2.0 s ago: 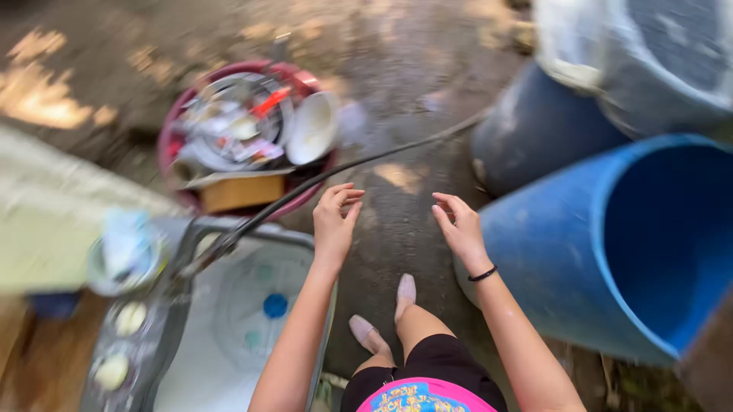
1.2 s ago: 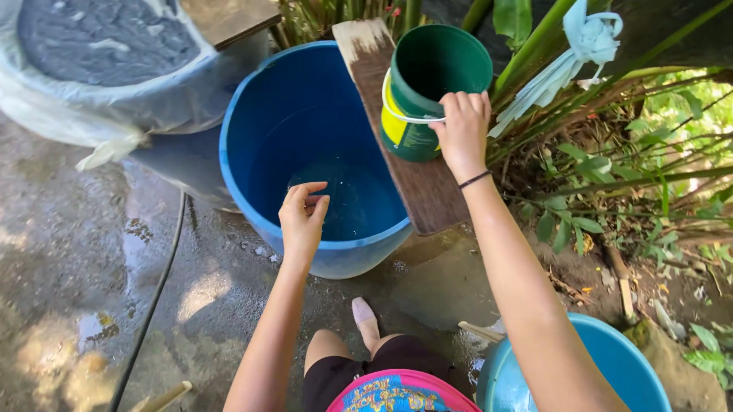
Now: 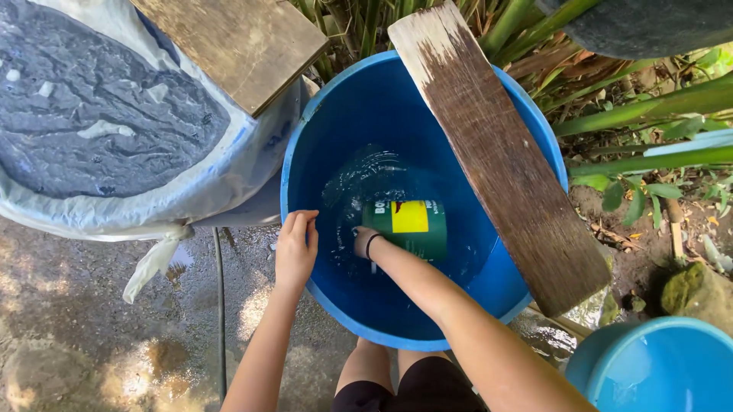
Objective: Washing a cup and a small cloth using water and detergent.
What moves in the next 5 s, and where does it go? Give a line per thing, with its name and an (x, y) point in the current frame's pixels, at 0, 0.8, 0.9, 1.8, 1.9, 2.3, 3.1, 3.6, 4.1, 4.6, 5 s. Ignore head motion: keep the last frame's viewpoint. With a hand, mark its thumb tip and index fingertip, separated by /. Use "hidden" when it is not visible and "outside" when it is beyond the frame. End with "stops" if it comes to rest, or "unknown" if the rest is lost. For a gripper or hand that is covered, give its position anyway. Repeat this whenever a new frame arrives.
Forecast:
green plastic bucket with yellow label: (403, 229) (379, 226) (365, 239) outside outside outside outside outside outside outside outside
left hand: (313, 223)/(314, 213) (279, 245)/(278, 238) (252, 265)/(251, 257) outside outside outside outside outside outside outside outside
right hand: (374, 253)/(372, 253) (360, 229)/(388, 229) (344, 247)/(377, 246) outside outside outside outside outside outside outside outside

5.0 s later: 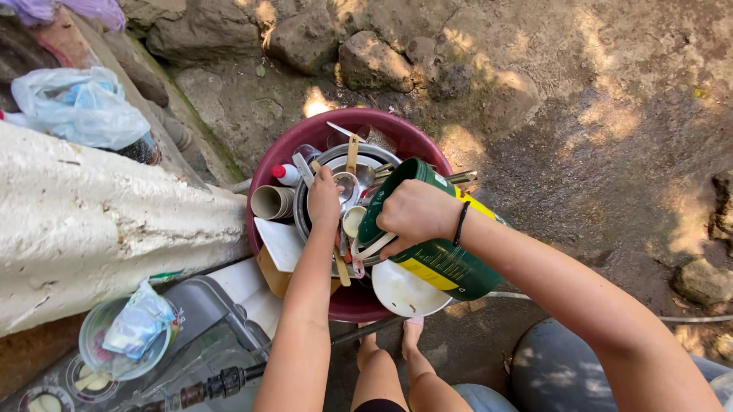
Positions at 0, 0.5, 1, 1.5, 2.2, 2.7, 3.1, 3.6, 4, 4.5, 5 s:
green plastic bucket with yellow label: (433, 231) (429, 212) (427, 213) (383, 234) (408, 265) (509, 307) outside outside outside outside hidden
left hand: (336, 185)/(328, 175) (344, 197)/(343, 167) (339, 183)/(343, 165) (325, 216)/(326, 212) (328, 231)/(327, 224) (400, 232)/(395, 230) (570, 357)/(578, 349) outside outside outside (364, 272)/(369, 257)
right hand: (387, 258)/(402, 226) (378, 243)/(391, 213) (373, 243)/(384, 212) (344, 279)/(345, 246) (346, 285)/(341, 256) (466, 307)/(495, 296) outside outside outside outside (459, 336)/(462, 325)

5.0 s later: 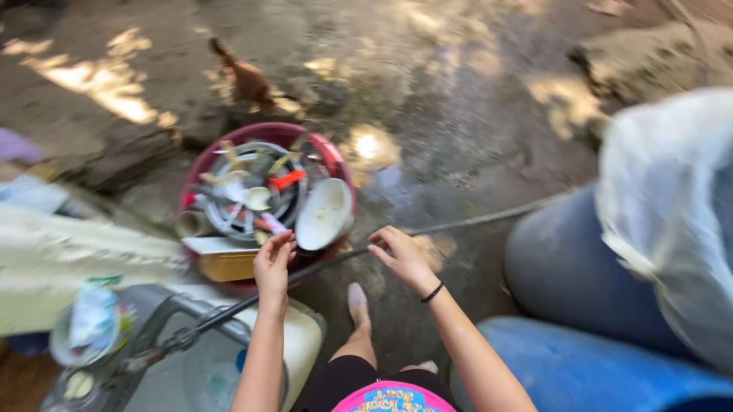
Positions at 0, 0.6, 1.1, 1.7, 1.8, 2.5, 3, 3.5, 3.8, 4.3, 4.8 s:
stack of white bowls with utensils: (252, 189) (252, 189) (252, 189) (252, 189) (252, 189) (262, 201) (259, 202) (248, 198) (238, 190) (234, 186) (240, 179)
left hand: (288, 243)/(289, 233) (218, 252)/(217, 249) (237, 236)/(230, 236) (247, 239)/(238, 238) (250, 241)/(242, 239) (254, 231)/(248, 237) (252, 224)/(250, 231) (239, 214)/(240, 222) (231, 209)/(223, 219) (226, 200)/(212, 213) (228, 191)/(220, 207)
right hand: (370, 249)/(372, 242) (316, 198)/(316, 196) (315, 191)/(318, 189) (302, 182)/(300, 177) (302, 183)/(302, 181) (299, 197)/(297, 188) (286, 193)/(291, 189) (278, 196)/(284, 184) (271, 191)/(276, 184) (283, 184)/(286, 183) (288, 181)/(289, 190)

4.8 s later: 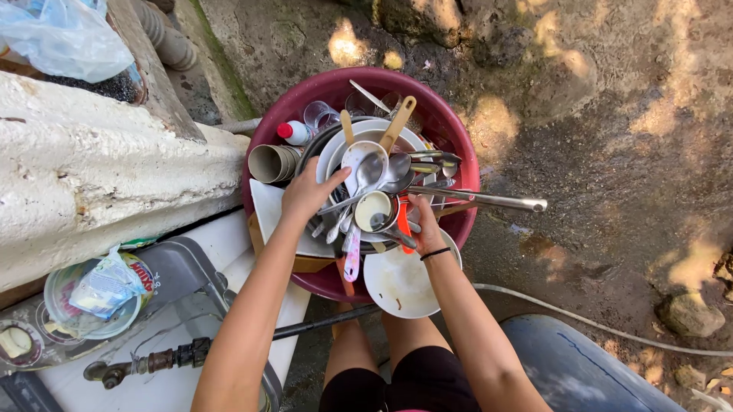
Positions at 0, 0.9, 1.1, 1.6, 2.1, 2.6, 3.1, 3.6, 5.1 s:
stack of white bowls with utensils: (376, 177) (438, 190) (467, 202) (489, 205) (473, 202) (419, 192) (369, 181) (365, 178) (365, 138)
nested stainless steel mixing bowls: (362, 185) (362, 185) (362, 185) (367, 183) (323, 171) (309, 157) (219, 191) (193, 239) outside
left hand: (348, 173)/(316, 157) (325, 173)/(296, 155) (314, 195)/(292, 174) (316, 195)/(298, 183) (285, 175)/(276, 162) (288, 196)/(293, 196) (195, 234)/(192, 234) (172, 264)/(160, 264) (139, 401)/(117, 405)
right hand: (412, 196)/(404, 202) (477, 221)/(470, 210) (503, 235)/(494, 218) (518, 242)/(508, 223) (506, 235)/(496, 223) (459, 215)/(446, 203) (406, 195)/(399, 189) (400, 188)/(398, 180) (352, 310)/(350, 290)

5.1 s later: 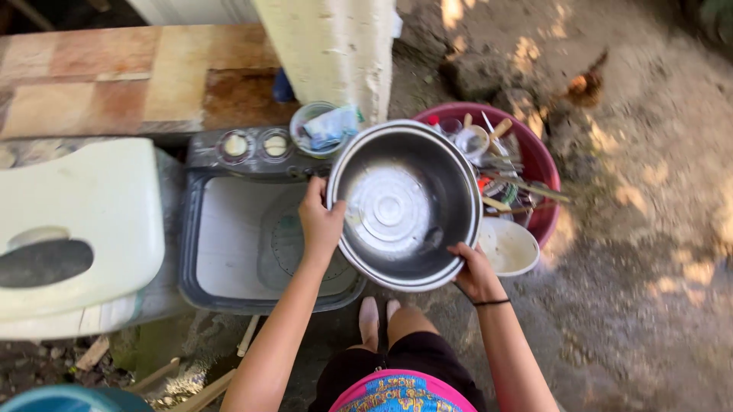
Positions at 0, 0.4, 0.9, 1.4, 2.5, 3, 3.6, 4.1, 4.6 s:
nested stainless steel mixing bowls: (403, 206) (345, 225) (155, 104) (196, 62) stops
round plastic dish detergent cup: (320, 129) (320, 129) (320, 129) (320, 129) (327, 118) (267, 118) (274, 188) (269, 193) (294, 195)
light blue detergent sachet: (333, 126) (333, 126) (333, 126) (333, 126) (336, 111) (372, 128) (338, 124) stops
small gray cloth: hidden hidden hidden hidden (328, 133) (276, 129) (283, 196) (275, 202) (303, 136)
left hand: (339, 199)/(332, 191) (298, 273)/(276, 255) (167, 181)/(153, 173) (211, 115)/(191, 114) (313, 130)/(305, 127) (258, 140)/(256, 124) (266, 211)/(255, 185) (260, 216)/(255, 193) (280, 209)/(280, 190)
right hand: (452, 250)/(451, 242) (417, 238)/(420, 198) (276, 140)/(277, 130) (311, 151)/(313, 146) (349, 102)/(357, 103) (384, 126)/(380, 129) (290, 193)/(285, 182) (272, 201)/(270, 191) (294, 134)/(296, 126)

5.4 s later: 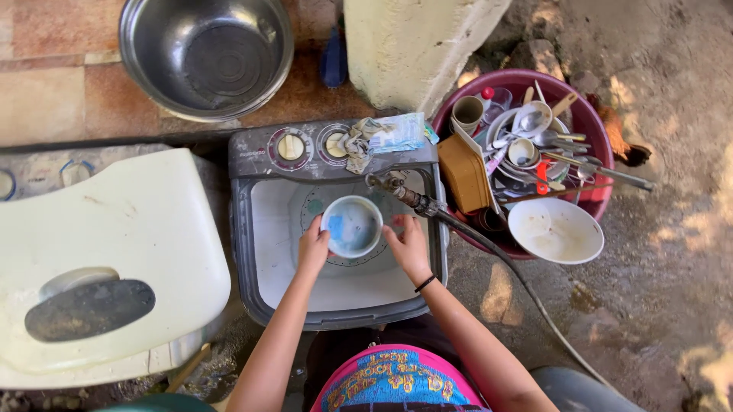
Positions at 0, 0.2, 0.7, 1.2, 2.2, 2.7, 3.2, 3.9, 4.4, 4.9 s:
round plastic dish detergent cup: (352, 227) (314, 252) (179, 399) outside (257, 332) (380, 213) (400, 205) (401, 200) (402, 201) (386, 201)
left hand: (328, 232)/(328, 214) (292, 255)/(289, 236) outside/(162, 406) outside (250, 351)/(225, 328) (370, 229)/(363, 221) (384, 218)/(376, 207) (381, 213)/(376, 200) (382, 212)/(377, 200) (365, 215)/(358, 199)
right hand: (386, 227)/(395, 218) (339, 235)/(330, 228) (220, 346)/(220, 326) outside (306, 301)/(297, 305) (426, 228)/(419, 224) (431, 224)/(426, 219) (427, 169)/(441, 180) (428, 186)/(437, 179) (428, 207)/(435, 199)

